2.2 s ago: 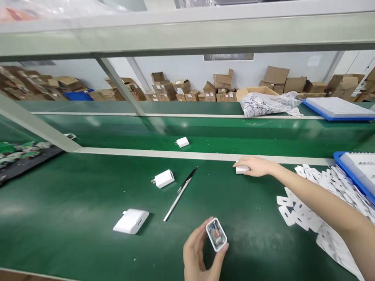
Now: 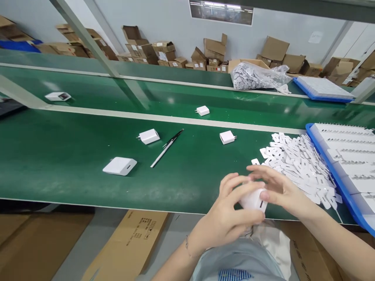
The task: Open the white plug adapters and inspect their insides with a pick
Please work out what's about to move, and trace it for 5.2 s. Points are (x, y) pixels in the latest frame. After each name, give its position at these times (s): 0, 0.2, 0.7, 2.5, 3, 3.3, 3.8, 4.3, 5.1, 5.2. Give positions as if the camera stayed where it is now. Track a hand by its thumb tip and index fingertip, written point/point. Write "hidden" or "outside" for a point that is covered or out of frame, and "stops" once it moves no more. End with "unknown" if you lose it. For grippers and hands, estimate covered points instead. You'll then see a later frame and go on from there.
white plug adapter: (253, 198) (258, 182) (279, 193) hidden hidden hidden hidden hidden hidden hidden
white plug adapter: (203, 111) (203, 111) (203, 111) (249, 109) (262, 174) (259, 188) (256, 199) (265, 177) (275, 187) (277, 187)
white slotted end cap: hidden hidden hidden hidden hidden (289, 191) (263, 202) hidden hidden hidden
left hand: (258, 218)/(266, 215) (263, 201)/(252, 174) (288, 215)/(273, 179) (263, 111)/(256, 104) (265, 188)/(270, 161) (265, 210)/(269, 174) (262, 224)/(266, 170) (269, 199)/(257, 164) (281, 206)/(272, 175) (284, 204)/(274, 176)
right hand: (257, 193)/(246, 170) (266, 192)/(264, 164) (294, 209)/(282, 187) outside (300, 163)/(296, 165) (285, 189)/(280, 181) (260, 198)/(251, 176) (265, 183)/(266, 160) (283, 200)/(273, 191) (287, 200)/(278, 191)

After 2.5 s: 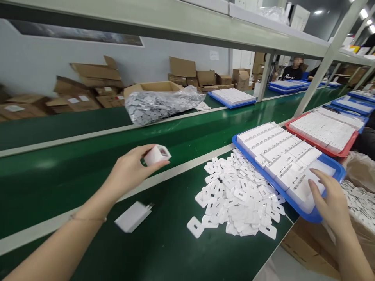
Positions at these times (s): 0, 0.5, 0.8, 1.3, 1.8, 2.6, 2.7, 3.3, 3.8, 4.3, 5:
white plug adapter: (133, 217) (133, 217) (133, 217) (133, 217) (133, 217) (133, 217) (133, 217) (133, 217) (137, 214) outside outside
white plug adapter: (157, 155) outside outside outside outside outside outside (330, 224) (316, 201) hidden hidden
left hand: (170, 158)/(159, 148) outside outside outside outside outside outside (229, 280)/(215, 229) (151, 214)/(138, 214) outside/(136, 271) outside
right hand: (308, 179)/(305, 169) (240, 193)/(241, 192) outside outside outside/(172, 280) outside outside (309, 208)/(310, 189) (312, 174)/(307, 169) (253, 198)/(252, 188) (244, 236)/(244, 222)

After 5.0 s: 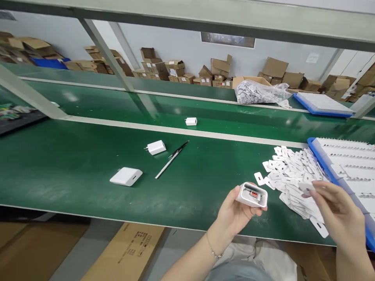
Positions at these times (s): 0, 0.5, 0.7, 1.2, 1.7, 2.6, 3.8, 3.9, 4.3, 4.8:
white plug adapter: (253, 195) (255, 204) (255, 202) (267, 202) (268, 210) (279, 206) (343, 223) (348, 219) (350, 218) (306, 209)
white slotted end cap: (306, 187) (264, 208) (269, 209) (289, 194) (276, 211) hidden hidden hidden hidden hidden
left hand: (240, 185)/(255, 190) (253, 202)/(262, 195) (256, 198)/(264, 193) (257, 194)/(269, 198) (269, 206)/(272, 202) (280, 222)/(270, 194) (301, 224)/(304, 200) (303, 223)/(308, 204) (321, 226)/(318, 201) (325, 230)/(298, 192)
right hand: (310, 194)/(312, 189) (268, 203)/(254, 197) (266, 211)/(257, 193) (286, 193)/(281, 187) (274, 202)/(262, 197) (274, 216)/(267, 193) (344, 216)/(328, 203) (360, 213)/(339, 202) (366, 213)/(343, 200) (306, 231)/(318, 200)

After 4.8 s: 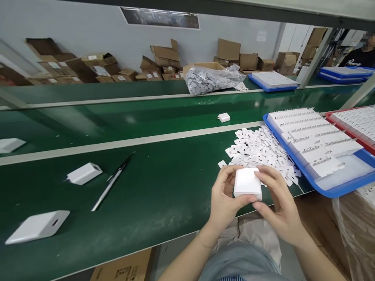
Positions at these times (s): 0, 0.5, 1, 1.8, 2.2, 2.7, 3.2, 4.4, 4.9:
white plug adapter: (247, 183) (242, 186) (239, 188) (277, 170) (359, 160) hidden hidden hidden hidden
white plug adapter: (224, 117) (224, 117) (224, 117) (224, 117) (224, 117) (274, 101) (218, 117) (118, 182) (84, 191)
white plug adapter: (11, 145) (11, 145) (11, 145) (11, 145) (11, 145) (11, 145) (11, 145) (11, 145) (106, 112)
left hand: (258, 198)/(243, 170) (244, 209)/(237, 171) (244, 207)/(232, 173) (275, 194)/(275, 150) (253, 109)/(249, 105) (266, 111)/(263, 109) (220, 124)/(215, 120) (125, 188)/(134, 175) (147, 116)/(142, 112)
right hand: (252, 202)/(254, 172) (253, 201)/(244, 182) (252, 199)/(238, 196) (284, 169)/(272, 162) (355, 160)/(361, 158) (336, 170)/(335, 157) (283, 154)/(275, 153) (253, 161)/(251, 159) unknown

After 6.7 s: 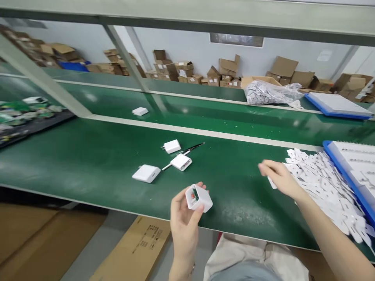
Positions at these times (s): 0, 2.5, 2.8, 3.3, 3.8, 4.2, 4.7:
white plug adapter: (199, 198) (268, 216) (271, 219) (273, 219) (268, 213) (266, 213) (263, 211)
silver metal pick: (167, 166) (317, 220) (325, 233) (327, 235) (307, 254) (298, 253) (297, 253)
left hand: (199, 201)/(190, 189) (268, 252)/(276, 205) (267, 246)/(280, 207) (268, 247)/(280, 211) (269, 239)/(260, 198) (269, 237)/(261, 201) (269, 233)/(261, 201)
right hand: (257, 163)/(266, 177) (298, 225)/(291, 228) (300, 237)/(293, 234) (305, 238)/(297, 236) (294, 237)/(290, 243) (293, 236)/(284, 250) (286, 235)/(281, 253)

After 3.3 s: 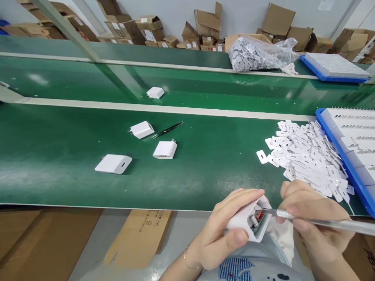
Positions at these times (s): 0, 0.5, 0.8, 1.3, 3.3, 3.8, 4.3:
white plug adapter: (250, 219) (248, 206) (246, 207) (245, 204) (249, 205) (246, 212) (242, 212)
silver metal pick: (322, 222) (296, 244) (285, 243) (284, 242) hidden (297, 246) (289, 254)
left hand: (248, 243)/(266, 195) (253, 225)/(240, 183) (253, 224)/(242, 187) (253, 218)/(242, 186) (254, 216)/(251, 187) (255, 242)/(243, 188) (251, 237)/(240, 190)
right hand: (294, 225)/(285, 226) (281, 222)/(276, 233) (280, 223)/(267, 244) (272, 220)/(264, 245) unknown

